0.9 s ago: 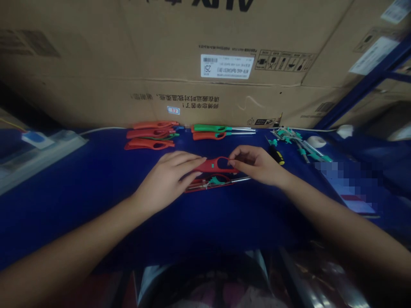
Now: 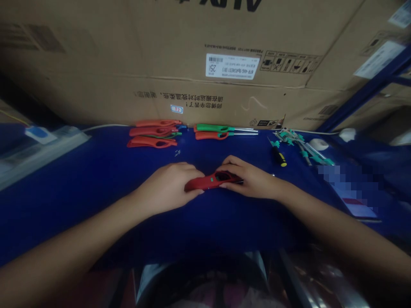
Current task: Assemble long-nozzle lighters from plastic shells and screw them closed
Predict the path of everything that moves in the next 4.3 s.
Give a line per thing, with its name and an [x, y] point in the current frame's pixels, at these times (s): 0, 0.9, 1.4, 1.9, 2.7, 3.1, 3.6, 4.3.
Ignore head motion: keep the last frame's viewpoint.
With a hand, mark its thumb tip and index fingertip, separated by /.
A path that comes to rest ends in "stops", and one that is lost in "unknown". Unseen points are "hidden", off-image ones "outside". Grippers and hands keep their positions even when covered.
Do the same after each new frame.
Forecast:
red long-nozzle lighter: [212, 184] [211, 183] [212, 180] [210, 174] [217, 173] [218, 169] [213, 182] [211, 178]
left hand: [200, 189]/[206, 181] [201, 189]/[203, 182] [196, 188]/[200, 182] [199, 178]/[201, 176] [205, 178]/[208, 175] [201, 174]/[206, 169] [206, 190]/[210, 178] [204, 186]/[207, 180]
right hand: [223, 187]/[214, 175] [223, 188]/[215, 177] [222, 186]/[218, 176] [223, 175]/[224, 175] [225, 177]/[226, 173] [233, 170]/[234, 167] [230, 175]/[228, 176] [229, 181]/[228, 178]

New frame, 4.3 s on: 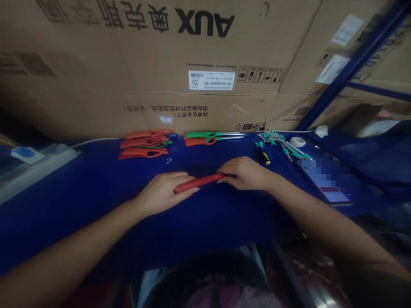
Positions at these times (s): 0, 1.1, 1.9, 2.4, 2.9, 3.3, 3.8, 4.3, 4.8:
red long-nozzle lighter: [202, 181] [193, 169] [195, 181] [198, 181] [201, 178] [198, 176] [203, 177] [204, 184] [196, 187]
black and yellow screwdriver: [264, 157] [264, 157] [264, 157] [264, 157] [264, 157] [260, 149] [262, 137] [206, 169] [194, 174]
left hand: [195, 190]/[198, 184] [188, 176]/[188, 173] [197, 189]/[190, 195] [198, 189]/[192, 193] [192, 186]/[195, 174] [186, 186]/[190, 179] [187, 185]/[190, 176] [193, 192]/[196, 180] [195, 194]/[198, 184]
right hand: [218, 182]/[217, 180] [226, 164]/[221, 160] [219, 178]/[214, 177] [218, 178]/[215, 177] [223, 173]/[221, 169] [257, 154]/[261, 145] [256, 141]/[258, 137] [209, 173]/[203, 164] [198, 179]/[189, 170]

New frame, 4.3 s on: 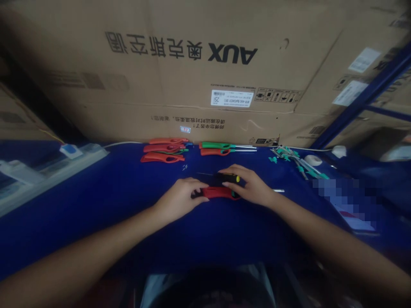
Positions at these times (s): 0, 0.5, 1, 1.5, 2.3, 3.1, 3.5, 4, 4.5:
red long-nozzle lighter: [218, 192] [211, 195] [212, 194] [218, 192] [222, 191] [229, 193] stops
black and yellow screwdriver: [225, 178] [211, 182] [211, 181] [221, 169] [246, 150] [237, 160] [238, 161] [238, 163] [240, 166]
left hand: [207, 199]/[210, 188] [208, 202]/[212, 192] [209, 200]/[213, 191] [208, 199]/[211, 188] [210, 200]/[213, 189] [208, 184]/[207, 174] [206, 181]/[205, 180] [207, 184]/[207, 183] [211, 193]/[212, 194]
right hand: [225, 183]/[219, 173] [213, 188]/[205, 178] [211, 186]/[205, 177] [219, 175]/[214, 166] [239, 149]/[237, 149] [240, 149]/[236, 159] [240, 150]/[237, 159] [241, 153]/[237, 160] [241, 158]/[241, 163]

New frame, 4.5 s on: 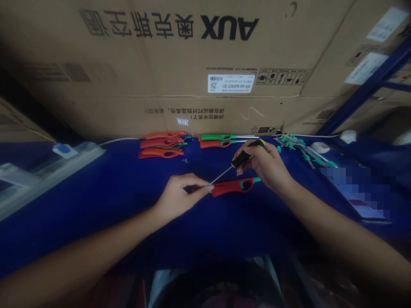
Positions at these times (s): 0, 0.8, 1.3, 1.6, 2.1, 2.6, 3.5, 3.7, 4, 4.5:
black and yellow screwdriver: [241, 158] [241, 157] [235, 158] [233, 160] [220, 155] [234, 145] [238, 162] [230, 158] [232, 159] [239, 158]
left hand: [212, 188]/[213, 189] [219, 196]/[217, 193] [216, 200]/[219, 182] [215, 198]/[219, 183] [217, 198]/[221, 186] [225, 196]/[228, 186] [226, 196]/[224, 188] stops
right hand: [242, 149]/[242, 155] [232, 176]/[244, 137] [228, 175]/[233, 144] [225, 176]/[231, 145] [222, 170]/[207, 141] [230, 156]/[226, 136] [227, 169]/[221, 147] [230, 169]/[217, 137] [227, 171]/[215, 148] [228, 164]/[222, 141]

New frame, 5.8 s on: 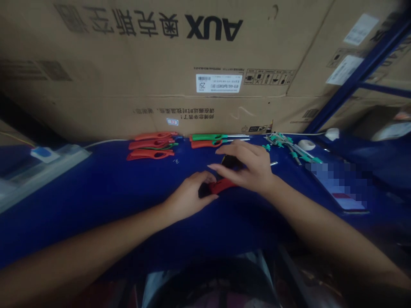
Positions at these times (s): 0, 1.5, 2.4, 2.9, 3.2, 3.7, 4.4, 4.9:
black and yellow screwdriver: [229, 161] [219, 158] [224, 165] [217, 159] [217, 157] [219, 157] [223, 160] [224, 164]
right hand: [215, 164]/[208, 151] [223, 155]/[204, 146] [220, 162]/[212, 152] [223, 158]/[206, 145] [221, 158]/[205, 145] [213, 165]/[207, 148] [217, 164]/[208, 150] [218, 166]/[203, 152]

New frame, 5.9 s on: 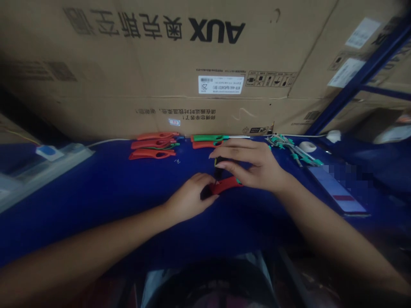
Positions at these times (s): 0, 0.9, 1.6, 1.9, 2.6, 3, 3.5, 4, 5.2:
red long-nozzle lighter: [227, 184] [224, 178] [208, 149] stops
black and yellow screwdriver: [219, 166] [255, 131] [280, 135] [278, 139] [271, 147] [273, 149] [275, 152] [278, 156] [278, 156]
red plastic lighter shell: [152, 154] [152, 154] [152, 154] [152, 154] [152, 154] [154, 153] [146, 156] [153, 164] [211, 178]
left hand: [217, 195]/[217, 187] [208, 184]/[214, 172] [198, 153]/[201, 148] [200, 153]/[200, 148] [196, 152]/[194, 144] [160, 159]/[159, 150] [150, 162]/[153, 153] [156, 174]/[162, 165] [198, 186]/[202, 172]
right hand: [220, 166]/[209, 160] [242, 133]/[249, 129] [272, 135]/[272, 134] [273, 142]/[273, 140] [267, 154]/[272, 152] [256, 144]/[256, 141] [241, 158]/[237, 159] [234, 164]/[228, 162] [233, 170]/[233, 172]

